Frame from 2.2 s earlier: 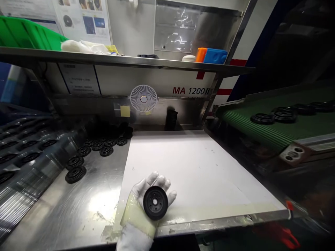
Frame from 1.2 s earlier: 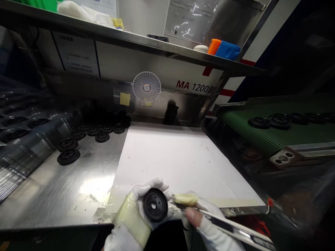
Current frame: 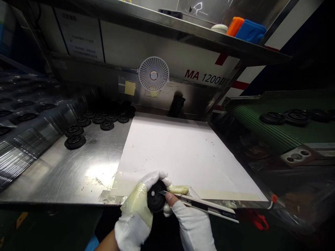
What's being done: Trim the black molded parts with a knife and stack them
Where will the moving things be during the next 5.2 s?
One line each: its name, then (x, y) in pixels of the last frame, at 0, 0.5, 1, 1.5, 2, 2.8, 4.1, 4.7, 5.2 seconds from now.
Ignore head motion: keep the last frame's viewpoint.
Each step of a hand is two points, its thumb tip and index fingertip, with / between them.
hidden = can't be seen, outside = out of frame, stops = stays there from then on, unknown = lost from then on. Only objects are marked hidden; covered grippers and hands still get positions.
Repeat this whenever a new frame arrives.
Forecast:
black round molded disc: (156, 197) (155, 197) (154, 200) (154, 199) (161, 202) (162, 204) (103, 139) stops
utility knife: (200, 205) (199, 205) (198, 204) (197, 201) (207, 203) (212, 212) (316, 148) (311, 103) (242, 138)
black round molded disc: (296, 117) (296, 117) (296, 117) (296, 117) (296, 117) (296, 117) (296, 117) (306, 110) (168, 180)
left hand: (157, 175)/(162, 174) (156, 174)/(163, 176) (155, 177)/(164, 179) (155, 178)/(164, 178) (171, 208)/(174, 193) (169, 199)/(174, 193) unknown
right hand: (167, 189)/(170, 190) (168, 190)/(169, 196) (167, 193)/(169, 199) (168, 193)/(169, 202) (184, 191)/(183, 194) (178, 205)/(180, 204) (308, 139)/(289, 125) (311, 105)/(314, 104) unknown

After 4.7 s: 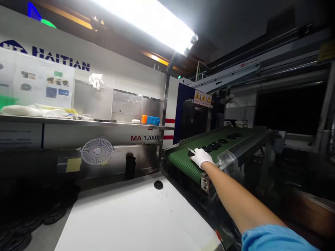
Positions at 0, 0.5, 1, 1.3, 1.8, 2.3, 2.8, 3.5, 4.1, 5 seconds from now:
utility knife: (192, 151) (169, 190) outside outside outside outside outside outside outside outside
black round molded disc: (193, 155) outside outside outside outside outside outside outside outside outside

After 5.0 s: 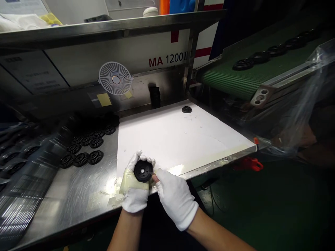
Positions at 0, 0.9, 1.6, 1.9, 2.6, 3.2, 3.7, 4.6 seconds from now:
utility knife: (153, 174) (149, 178) (180, 180) hidden hidden (195, 172) (174, 170) (178, 175)
black round molded disc: (143, 171) (140, 169) (144, 172) (142, 171) (149, 180) (150, 186) (145, 203) (147, 200)
left hand: (139, 157)/(139, 153) (145, 162)/(135, 153) (136, 163)/(137, 152) (135, 163)/(138, 156) (140, 167)/(151, 159) (140, 175)/(150, 164) (139, 180)/(155, 180) (141, 181)/(161, 204)
right hand: (157, 175)/(157, 179) (151, 179)/(152, 189) (179, 174)/(175, 190) unknown

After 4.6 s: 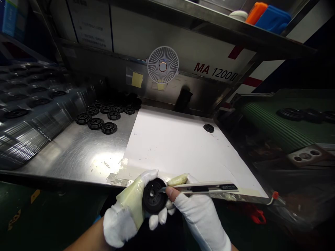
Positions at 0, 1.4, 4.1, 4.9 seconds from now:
utility knife: (199, 188) (203, 191) (172, 151) (164, 164)
black round molded disc: (154, 195) (159, 186) (82, 131) (82, 131)
black round molded disc: (291, 114) (291, 114) (163, 160) (151, 160)
left hand: (152, 173)/(170, 207) (161, 184)/(165, 175) unknown
right hand: (168, 186)/(170, 204) (180, 183)/(179, 187) (177, 157)/(170, 155) (167, 166)/(164, 171)

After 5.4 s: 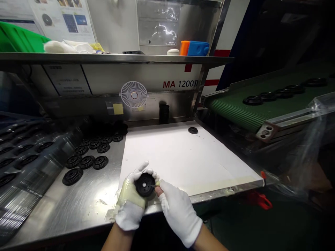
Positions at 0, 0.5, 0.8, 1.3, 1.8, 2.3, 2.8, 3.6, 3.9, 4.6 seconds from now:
utility knife: (155, 186) (152, 191) (155, 188) (155, 189) (156, 189) (157, 190) (162, 187) (158, 192) (153, 196) (160, 193)
black round molded disc: (144, 185) (145, 181) (146, 180) (148, 182) (150, 183) (151, 184) (151, 186) stops
left hand: (144, 170)/(146, 161) (144, 170)/(143, 159) (144, 167)/(144, 160) (146, 170)/(144, 162) (153, 177)/(146, 162) (149, 173)/(148, 163) (149, 171)/(151, 165) (149, 171)/(148, 166) (146, 174)/(145, 165) (144, 171)/(145, 165)
right hand: (159, 188)/(156, 191) (156, 190)/(155, 197) (157, 191)/(157, 198) (159, 193)/(158, 199) (160, 192)/(159, 198) (161, 195)/(160, 202) (164, 190)/(163, 197) (161, 195)/(160, 202) (158, 198)/(157, 210) (165, 196)/(164, 207)

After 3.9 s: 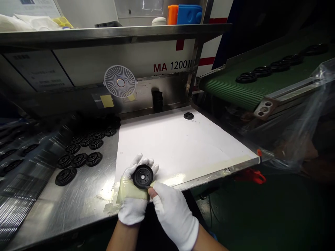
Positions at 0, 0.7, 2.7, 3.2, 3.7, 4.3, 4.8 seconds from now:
utility knife: (149, 188) (156, 184) (236, 73) (227, 83) (151, 156) (161, 164) (160, 162)
black round molded disc: (143, 177) (143, 180) hidden (85, 155) stops
black round molded disc: (247, 77) (247, 77) hidden (229, 87) (186, 127) (131, 179) (128, 176)
right hand: (154, 188)/(154, 200) (161, 186)/(161, 197) (231, 80)/(234, 75) (227, 88)/(225, 93) (149, 163)/(148, 160) (162, 162)/(163, 168) (162, 163)/(162, 167)

